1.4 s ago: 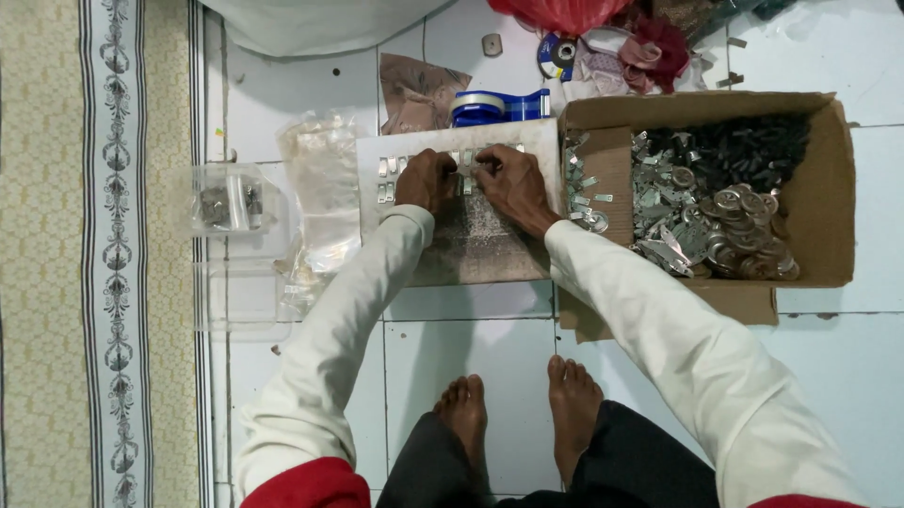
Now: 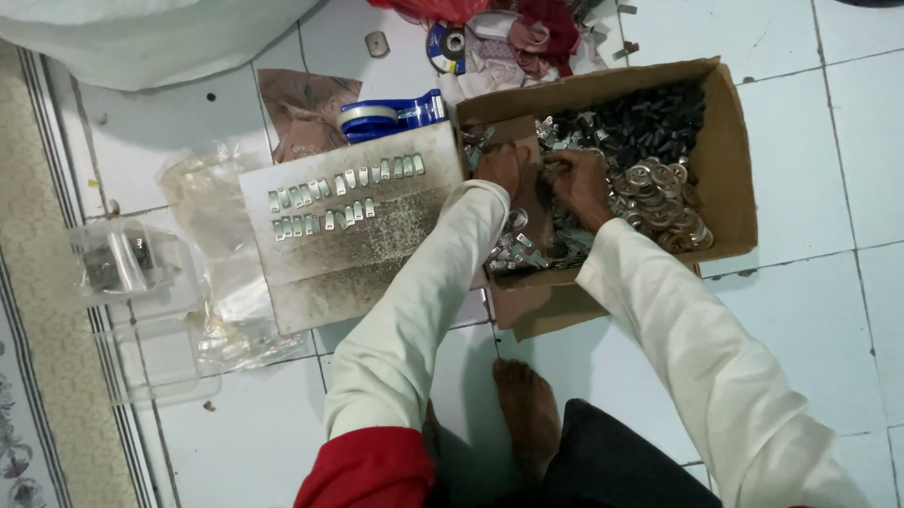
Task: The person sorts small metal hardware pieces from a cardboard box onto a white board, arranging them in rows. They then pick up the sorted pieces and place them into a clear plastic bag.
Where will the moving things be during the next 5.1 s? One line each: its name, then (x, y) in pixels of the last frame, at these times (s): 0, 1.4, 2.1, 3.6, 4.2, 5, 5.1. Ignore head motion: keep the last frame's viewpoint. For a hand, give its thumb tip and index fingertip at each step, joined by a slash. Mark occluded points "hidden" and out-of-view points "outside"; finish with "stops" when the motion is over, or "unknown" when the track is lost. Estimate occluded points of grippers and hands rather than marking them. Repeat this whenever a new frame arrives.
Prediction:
small silver metal clip: (545, 167) (396, 191) (391, 206) stops
small silver metal clip: hidden hidden hidden hidden (531, 173) (438, 178) (430, 182)
left hand: (514, 153)/(514, 165) (381, 195)/(387, 189) (464, 162)/(470, 157) (501, 166)/(499, 173) (521, 173)/(514, 167) (390, 179)/(396, 167) (394, 188)/(401, 178)
right hand: (550, 172)/(540, 156) (390, 200)/(379, 190) (532, 143)/(532, 133) (530, 187)/(528, 170) (534, 172)/(538, 166) (439, 186)/(432, 176) (433, 194)/(424, 182)

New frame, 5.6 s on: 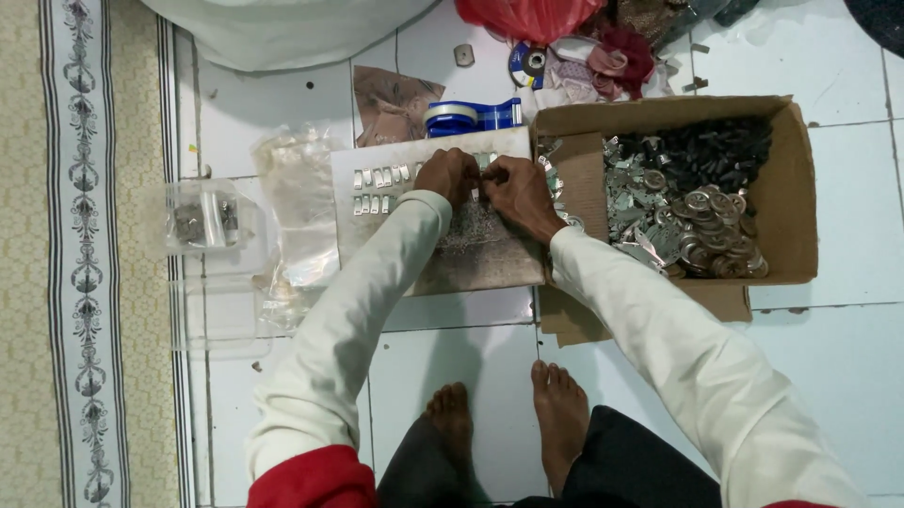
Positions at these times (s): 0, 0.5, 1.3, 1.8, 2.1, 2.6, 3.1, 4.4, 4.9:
small silver metal clip: hidden hidden hidden hidden hidden hidden (594, 169) (364, 221) (362, 231)
small silver metal clip: hidden hidden hidden hidden hidden hidden (605, 170) (366, 220) (371, 232)
left hand: (473, 183)/(476, 180) (479, 167)/(485, 162) (563, 186)/(561, 199) (588, 188)/(572, 194) (593, 189)/(574, 193) (583, 192)/(572, 191) (604, 177)/(599, 169) (362, 222)/(361, 212) (455, 185)/(457, 180)
right hand: (483, 185)/(480, 177) (544, 149)/(542, 138) (587, 199)/(589, 197) (595, 199)/(590, 191) (598, 206)/(600, 185) (605, 197)/(601, 188) (604, 168)/(607, 158) (369, 222)/(364, 215) (530, 135)/(531, 133)

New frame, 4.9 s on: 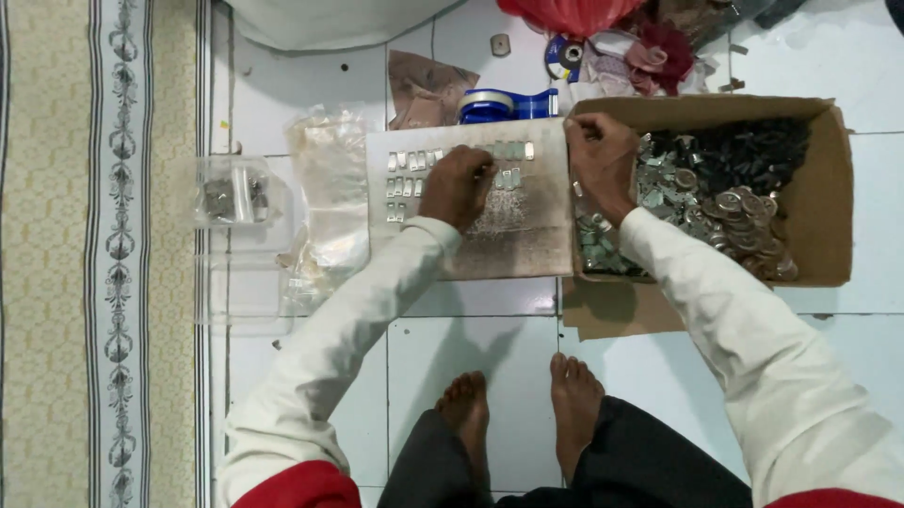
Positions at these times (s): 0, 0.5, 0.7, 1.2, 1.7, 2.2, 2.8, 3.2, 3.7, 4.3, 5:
small silver metal clip: hidden hidden hidden hidden (604, 135) (420, 191) (414, 202) (411, 210) (408, 219) stops
small silver metal clip: hidden hidden hidden hidden (637, 153) (456, 201) (424, 205) (422, 211) stops
left hand: (489, 170)/(491, 165) (608, 167)/(600, 175) (621, 163)/(603, 176) (610, 141)/(605, 170) (601, 140)/(608, 133) (417, 192)/(423, 184) (408, 208)/(415, 200) (422, 188)/(427, 184) (597, 178)/(594, 181) (609, 160)/(599, 177) (612, 170)/(622, 153)
right hand: (568, 123)/(569, 121) (635, 179)/(633, 175) (639, 194)/(643, 181) (638, 197)/(630, 187) (642, 155)/(643, 147) (457, 209)/(453, 199) (420, 214)/(420, 204) (477, 184)/(478, 177) (623, 180)/(636, 168) (632, 179)/(635, 176) (625, 153)/(632, 142)

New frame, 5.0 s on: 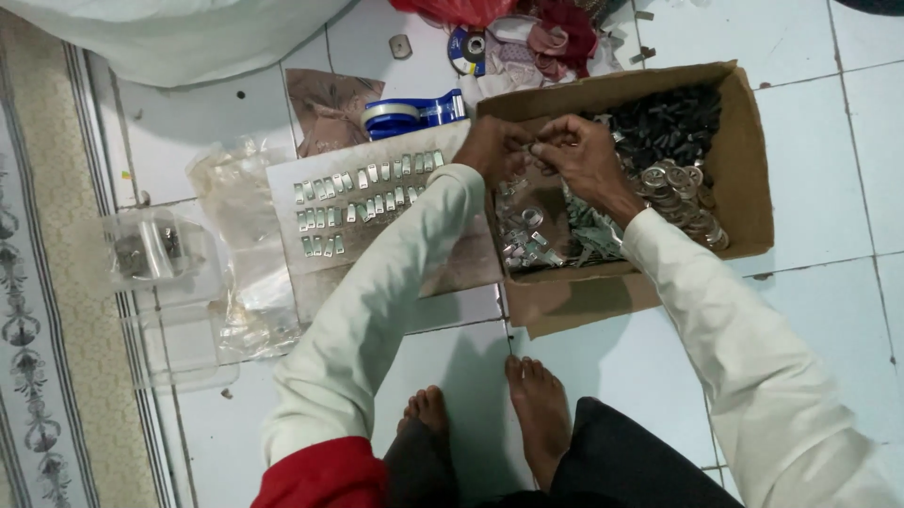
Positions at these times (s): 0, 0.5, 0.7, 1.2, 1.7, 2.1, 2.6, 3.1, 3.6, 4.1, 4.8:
small silver metal clip: (524, 145) (353, 185) (343, 242) (355, 242) stops
small silver metal clip: (534, 144) (366, 179) (367, 209) (361, 233) (364, 237) stops
small silver metal clip: hidden hidden hidden hidden hidden hidden hidden hidden hidden (397, 194) (384, 230)
small silver metal clip: hidden hidden hidden hidden hidden hidden hidden (555, 175) (563, 168) (451, 179) (386, 229)
left hand: (530, 162)/(538, 143) (358, 190)/(354, 183) (340, 242)/(331, 236) (361, 245)/(354, 243) (395, 196)/(394, 195) (531, 165)/(534, 163) (535, 154)/(530, 162) (541, 149)/(532, 159) (535, 155)/(537, 156) (402, 195)/(401, 189) (378, 230)/(380, 221)
right hand: (533, 146)/(540, 133) (371, 168)/(372, 164) (365, 211)/(364, 196) (360, 232)/(353, 223) (479, 131)/(483, 122) (559, 175)/(560, 154) (560, 173)/(557, 163) (572, 171)/(562, 164) (576, 166)/(573, 156) (459, 180)/(449, 163) (385, 226)/(377, 217)

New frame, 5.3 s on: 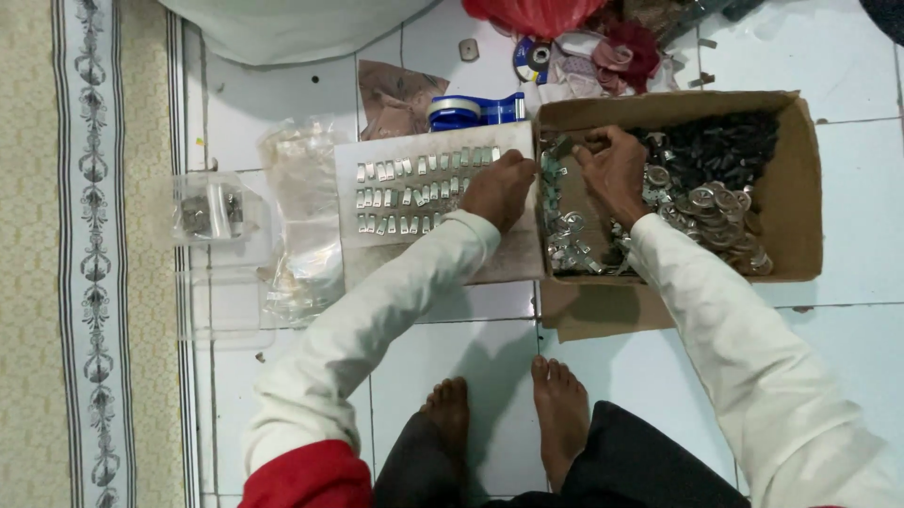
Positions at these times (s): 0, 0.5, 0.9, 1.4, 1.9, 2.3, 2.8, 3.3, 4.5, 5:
small silver metal clip: hidden hidden hidden (602, 135) (461, 188) (448, 212) (447, 218) stops
small silver metal clip: hidden hidden hidden (621, 157) (487, 192) (455, 210) (456, 216) stops
small silver metal clip: hidden hidden hidden hidden hidden hidden hidden hidden (569, 139) (463, 203)
small silver metal clip: hidden hidden hidden hidden hidden hidden hidden hidden (610, 151) (487, 206)
left hand: (531, 181)/(536, 173) (571, 159)/(570, 161) (586, 151)/(572, 173) (589, 153)/(590, 142) (459, 190)/(464, 180) (447, 213)/(450, 205) (451, 176)/(459, 166) (581, 163)/(581, 169) (574, 139)/(574, 126) (461, 206)/(464, 198)
right hand: (579, 148)/(588, 135) (599, 177)/(616, 154) (603, 188)/(603, 175) (624, 160)/(627, 150) (490, 196)/(486, 181) (457, 218)/(451, 205) (540, 151)/(540, 141) (598, 192)/(614, 156) (610, 155)/(610, 152) (492, 209)/(489, 197)

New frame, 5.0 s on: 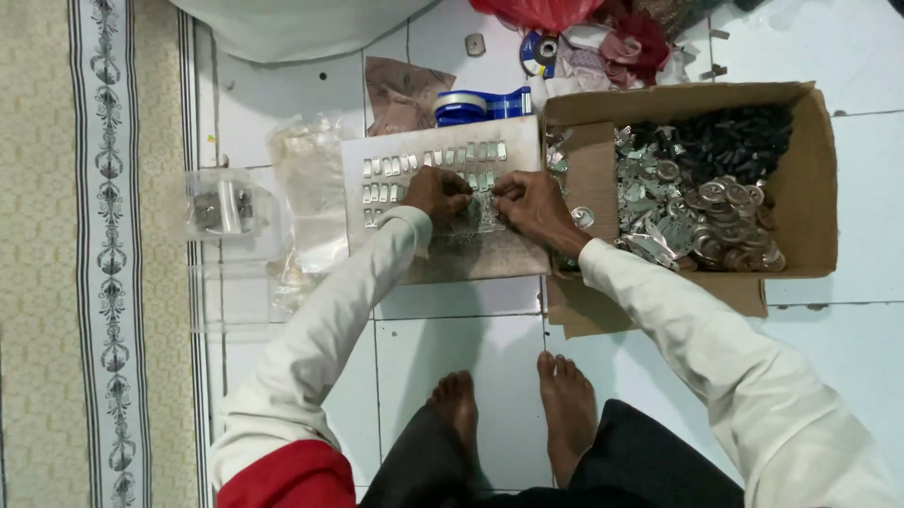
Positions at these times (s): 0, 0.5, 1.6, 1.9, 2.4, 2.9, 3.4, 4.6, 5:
small silver metal clip: hidden hidden hidden hidden hidden (612, 170) (523, 150) (496, 206) (496, 206)
small silver metal clip: hidden hidden hidden hidden (615, 181) (623, 170) (546, 153) (510, 207) hidden
left hand: (467, 198)/(470, 191) (476, 201)/(476, 195) (570, 159)/(565, 171) (584, 168)/(576, 182) (590, 187)/(594, 186) (615, 179)/(614, 177) (525, 147)/(522, 148) (473, 192)/(473, 187) (317, 191)/(317, 194)
right hand: (497, 202)/(494, 190) (492, 198)/(485, 183) (603, 189)/(602, 159) (617, 188)/(611, 167) (614, 179)/(618, 168) (623, 161)/(636, 147) (550, 138)/(550, 142) (528, 181)/(523, 170) (493, 194)/(492, 192)

